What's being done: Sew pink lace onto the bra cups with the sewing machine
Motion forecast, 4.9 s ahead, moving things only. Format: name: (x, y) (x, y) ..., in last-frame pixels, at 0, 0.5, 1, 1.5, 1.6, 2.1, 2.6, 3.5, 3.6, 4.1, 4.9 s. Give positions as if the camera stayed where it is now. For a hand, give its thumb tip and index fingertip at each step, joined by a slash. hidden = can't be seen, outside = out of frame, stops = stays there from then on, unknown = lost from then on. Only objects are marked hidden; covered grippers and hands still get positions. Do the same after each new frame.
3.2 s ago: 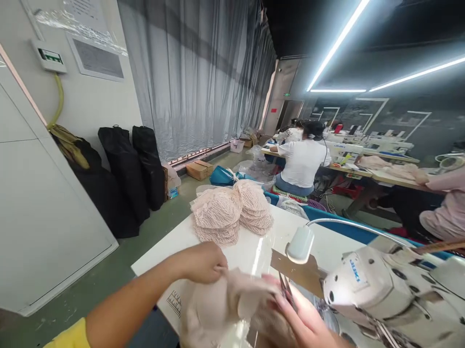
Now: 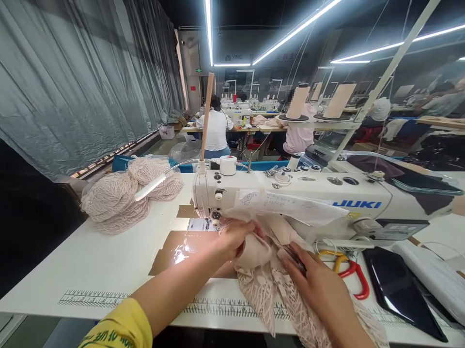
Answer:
black thread snips: (294, 258) (296, 253) (249, 258) (191, 263) (175, 260) (196, 261) (264, 266) stops
bunch of pink lace bra cups: (287, 276) (275, 257) (294, 253) (271, 250) stops
pink bra cup with lace: hidden (200, 296) (133, 278) (149, 264) (152, 267) (161, 261) (178, 261) (186, 272) (187, 274) (175, 299) (175, 333)
pink bra cup with lace: hidden hidden (126, 322) (131, 320) (129, 323) (120, 313) (105, 267) (100, 257) (100, 281) stops
left hand: (260, 225)/(262, 234) (173, 316)/outside (134, 253)/(147, 244) (145, 279)/(165, 255) (145, 286)/(166, 262) (138, 266)/(157, 236) (173, 250)/(181, 226) (116, 275)/(127, 255) (138, 315)/(151, 270) (142, 315)/(150, 333) (160, 326)/(179, 282)
right hand: (287, 257)/(289, 244) (286, 251)/(290, 240) (254, 228)/(250, 221) (178, 268)/(180, 261) (162, 269)/(167, 271) (185, 269)/(188, 262) (206, 271)/(209, 260) unknown

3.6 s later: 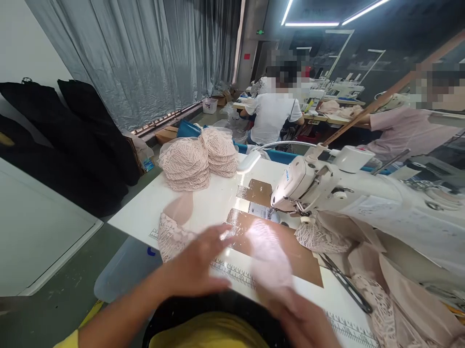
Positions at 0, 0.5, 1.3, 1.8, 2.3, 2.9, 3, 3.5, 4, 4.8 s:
pink bra cup with lace: (269, 259) (266, 281) (266, 311) (263, 294) (264, 304) (279, 267) (268, 278) (274, 296) (267, 295) (264, 281)
left hand: (228, 278)/(236, 242) (240, 283)/(240, 298) (253, 299)/(264, 265) (263, 268)/(252, 284) (263, 271)/(239, 284) (239, 260)/(265, 262) (266, 283)/(275, 269) (246, 309)/(254, 251) (259, 307)/(260, 299) (263, 276)/(260, 262)
right hand: (262, 292)/(257, 288) (294, 285)/(293, 281) (274, 284)/(267, 258) (302, 301)/(287, 260) (281, 281)/(281, 301) (299, 278)/(288, 274) (279, 278)/(273, 275) (280, 287)/(279, 291) (273, 276)/(273, 287) (268, 260)/(268, 271)

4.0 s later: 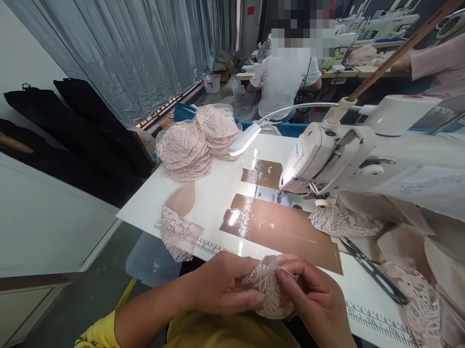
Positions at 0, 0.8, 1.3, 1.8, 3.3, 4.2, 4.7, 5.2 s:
pink bra cup with lace: (270, 288) (270, 264) (270, 260) (275, 262) (247, 199) (257, 206) (260, 200) (257, 204)
left hand: (261, 301)/(262, 292) (266, 268)/(263, 252) (265, 252)/(260, 256) (273, 266)/(267, 257) (265, 208)/(265, 216) (275, 205)/(280, 204) (258, 225)/(262, 228) unknown
right hand: (277, 268)/(278, 279) (273, 249)/(273, 261) (277, 246)/(273, 253) (276, 245)/(275, 263) (300, 218)/(291, 217) (294, 217)/(275, 208) stops

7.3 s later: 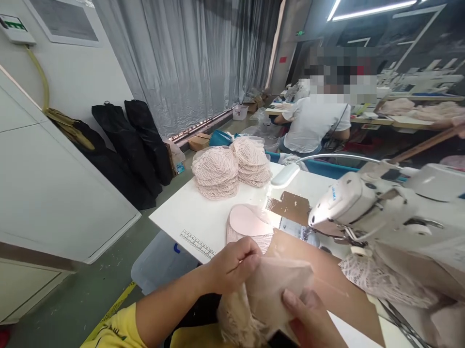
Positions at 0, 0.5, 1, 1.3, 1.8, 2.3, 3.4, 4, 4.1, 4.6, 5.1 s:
pink bra cup with lace: (249, 230) (220, 223) stops
pink bra cup with lace: (265, 298) (286, 301) (310, 305) (297, 342) (303, 325) (295, 311) (303, 328) (302, 322) (301, 321) (308, 318) (303, 295)
left hand: (258, 255)/(258, 259) (238, 260)/(242, 232) (258, 268)/(268, 272) (292, 338)/(309, 275) (280, 311)/(282, 292) (274, 283)/(297, 290) (305, 323)/(298, 304) (309, 290)/(303, 293) (310, 286)/(301, 291) (316, 290)/(315, 294) (301, 251)/(287, 261)

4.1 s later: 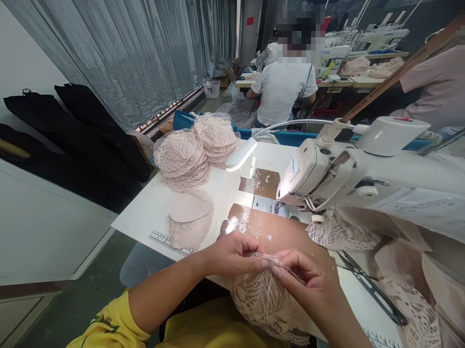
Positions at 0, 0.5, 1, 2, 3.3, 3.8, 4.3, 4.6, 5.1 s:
pink bra cup with lace: (267, 298) (273, 294) (269, 273) (258, 227) (252, 206) (249, 255) (252, 252) (254, 254) (258, 252)
left hand: (272, 265)/(267, 269) (276, 270)/(278, 270) (263, 233)/(253, 244) (275, 224)/(275, 226) (256, 218)/(270, 207) (259, 224)/(267, 213) (260, 211)/(242, 204) (260, 219)/(262, 219) (269, 231)/(277, 217)
right hand: (274, 265)/(279, 272) (280, 260)/(282, 271) (294, 246)/(287, 250) (292, 238)/(274, 224) (292, 231)/(276, 219) (291, 241)/(271, 233) (293, 239)/(273, 235) (293, 240)/(279, 240) (295, 235)/(278, 224)

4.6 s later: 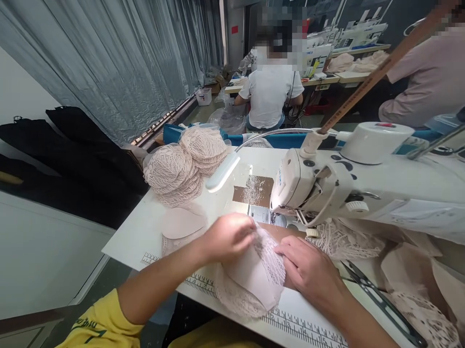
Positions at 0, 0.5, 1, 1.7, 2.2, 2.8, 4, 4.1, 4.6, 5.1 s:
pink bra cup with lace: (251, 274) (256, 269) (249, 251) (244, 238) (244, 237) (243, 240) (241, 214) (242, 212) (241, 210) (246, 245)
left hand: (253, 235)/(256, 234) (266, 245)/(273, 229) (260, 234)/(272, 222) (268, 257)/(267, 255) (267, 260)/(265, 262) (263, 249)/(271, 243) (259, 230)/(274, 226) (259, 226)/(274, 223) (257, 222)/(270, 217) (259, 228)/(256, 227)
right hand: (291, 253)/(277, 254) (293, 247)/(275, 235) (289, 242)/(273, 230) (297, 257)/(281, 255) (299, 265)/(280, 255) (296, 268)/(277, 259) (291, 241)/(273, 228) (292, 240)/(273, 225) (289, 241)/(274, 226) (291, 238)/(276, 227)

